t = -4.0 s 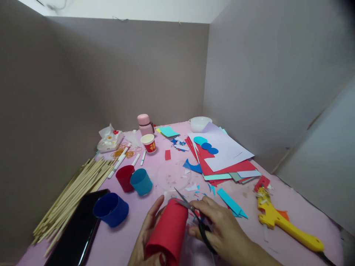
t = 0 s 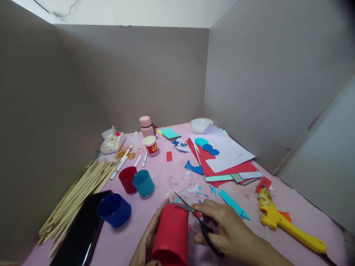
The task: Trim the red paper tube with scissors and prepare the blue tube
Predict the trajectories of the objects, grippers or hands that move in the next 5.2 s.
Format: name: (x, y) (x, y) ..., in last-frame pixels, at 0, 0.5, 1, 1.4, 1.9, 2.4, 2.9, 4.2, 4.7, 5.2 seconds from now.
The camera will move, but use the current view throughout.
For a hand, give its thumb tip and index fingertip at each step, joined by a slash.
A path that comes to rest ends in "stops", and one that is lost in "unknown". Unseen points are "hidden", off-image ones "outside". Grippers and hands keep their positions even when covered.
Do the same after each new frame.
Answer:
red paper tube: hidden hidden (171, 235) (176, 239) (176, 238) (179, 242) (179, 244) hidden hidden (183, 233)
right hand: (193, 243)/(189, 219) (192, 240)/(190, 220) (196, 231)/(189, 208) (195, 237)/(189, 215) (196, 232)/(192, 218) (199, 238)/(188, 214) (199, 238)/(189, 218) (195, 238)/(193, 222) (194, 265)/(185, 204) outside/(185, 208)

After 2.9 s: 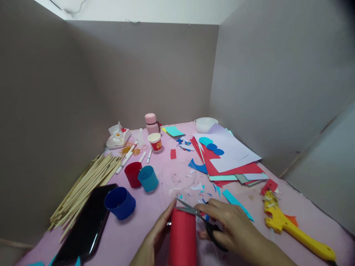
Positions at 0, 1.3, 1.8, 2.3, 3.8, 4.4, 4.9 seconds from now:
red paper tube: (183, 238) hidden hidden (187, 228) (173, 252) stops
black-handled scissors: (202, 216) (202, 214) (204, 212) (205, 219) (196, 225) stops
right hand: (201, 235)/(192, 214) (198, 234)/(196, 218) (198, 260)/(189, 200) outside/(189, 204) (203, 237)/(188, 215) (211, 238)/(189, 221) (205, 240)/(190, 224)

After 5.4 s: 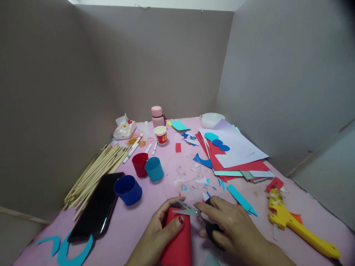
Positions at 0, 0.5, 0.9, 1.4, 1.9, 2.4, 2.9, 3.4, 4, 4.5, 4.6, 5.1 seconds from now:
red paper tube: (177, 238) (178, 238) (177, 238) (178, 238) (179, 238) (178, 238) (175, 222) (183, 228) (168, 224) (168, 222) (173, 219) (191, 217)
black-handled scissors: (201, 216) (201, 216) (201, 215) (200, 214) (200, 216) (207, 207) (206, 214) (201, 220) (211, 198) (207, 208) (207, 214) (209, 211)
left hand: (182, 214)/(181, 200) (183, 215)/(182, 200) (182, 214)/(181, 200) (184, 214)/(183, 210) (185, 216)/(184, 212) (183, 214)/(184, 210) (170, 199)/(183, 201) (172, 201)/(185, 202) (167, 201)/(181, 199) (168, 201)/(180, 199) (171, 199)/(183, 199) (179, 206)/(187, 200)
right hand: (212, 227)/(194, 211) (214, 226)/(196, 213) (211, 224)/(195, 212) (212, 223)/(193, 207) (211, 226)/(194, 212) (207, 217)/(198, 205) (194, 252)/(192, 202) (194, 252)/(189, 210) (202, 205)/(201, 189) (194, 222)/(192, 203) (193, 232)/(192, 203) (194, 224)/(195, 205)

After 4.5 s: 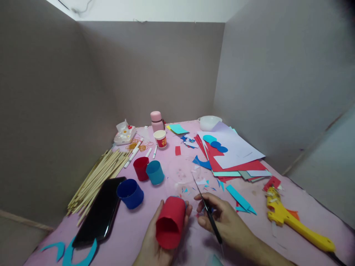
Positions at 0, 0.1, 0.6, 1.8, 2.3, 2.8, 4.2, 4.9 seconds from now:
red paper tube: (170, 223) (175, 221) (192, 217) (166, 223) (168, 223) (167, 217) (187, 215) (184, 216)
black-handled scissors: (206, 207) (206, 212) (209, 210) (201, 207) (207, 199) (224, 177) stops
left hand: (170, 202)/(181, 201) (172, 201)/(184, 200) (180, 207)/(188, 201) (168, 199)/(178, 197) (164, 199)/(172, 194) (167, 200)/(177, 196) (184, 225)/(174, 191) (186, 220)/(176, 196)
right hand: (195, 221)/(193, 203) (193, 230)/(193, 203) (194, 223)/(195, 205) (196, 227)/(194, 209) (205, 211)/(201, 193) (225, 180)/(223, 175) (196, 239)/(190, 193) (187, 254)/(191, 194)

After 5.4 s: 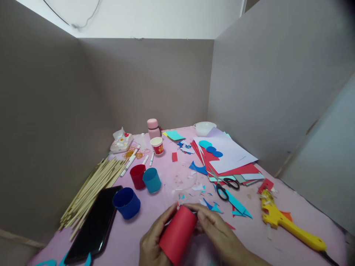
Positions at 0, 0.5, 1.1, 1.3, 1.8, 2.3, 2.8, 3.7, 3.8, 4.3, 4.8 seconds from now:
red paper tube: (178, 234) (177, 236) (178, 236) (179, 237) (178, 230) (181, 222) (183, 223) (190, 233) (190, 232) (186, 224) (178, 210)
turquoise paper disc with glued rim: hidden hidden hidden hidden hidden hidden hidden (191, 224) (191, 223) (190, 221) (196, 212)
left hand: (177, 231)/(175, 207) (180, 232)/(175, 210) (178, 234)/(175, 206) (177, 237)/(178, 210) (174, 229)/(176, 206) (177, 224)/(175, 200) (192, 246)/(176, 199) (194, 240)/(181, 205) (194, 239)/(180, 205) (191, 241)/(176, 203) (173, 218)/(174, 207)
right hand: (198, 212)/(182, 206) (193, 221)/(179, 209) (196, 217)/(182, 210) (193, 223)/(182, 211) (190, 225)/(182, 207) (189, 239)/(188, 195) (194, 211)/(186, 205) (196, 204)/(187, 212) (195, 205)/(187, 214) (192, 206)/(184, 221) (198, 198)/(189, 203)

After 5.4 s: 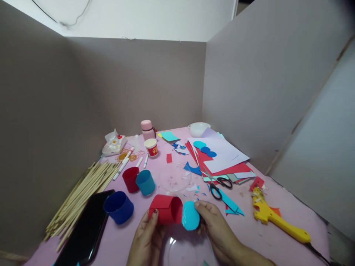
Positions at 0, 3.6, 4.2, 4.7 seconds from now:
red paper tube: (166, 210) (153, 203) (145, 206) (164, 199)
turquoise paper disc with glued rim: (190, 216) hidden hidden (199, 181)
red paper strip: (203, 156) (213, 149) (184, 178) (185, 198)
left hand: (159, 208)/(160, 201) (148, 211)/(148, 209) (141, 214)/(141, 211) (162, 205)/(163, 202)
right hand: (193, 200)/(193, 217) (223, 138)/(224, 138) (202, 174)/(201, 166) (200, 189)/(197, 181)

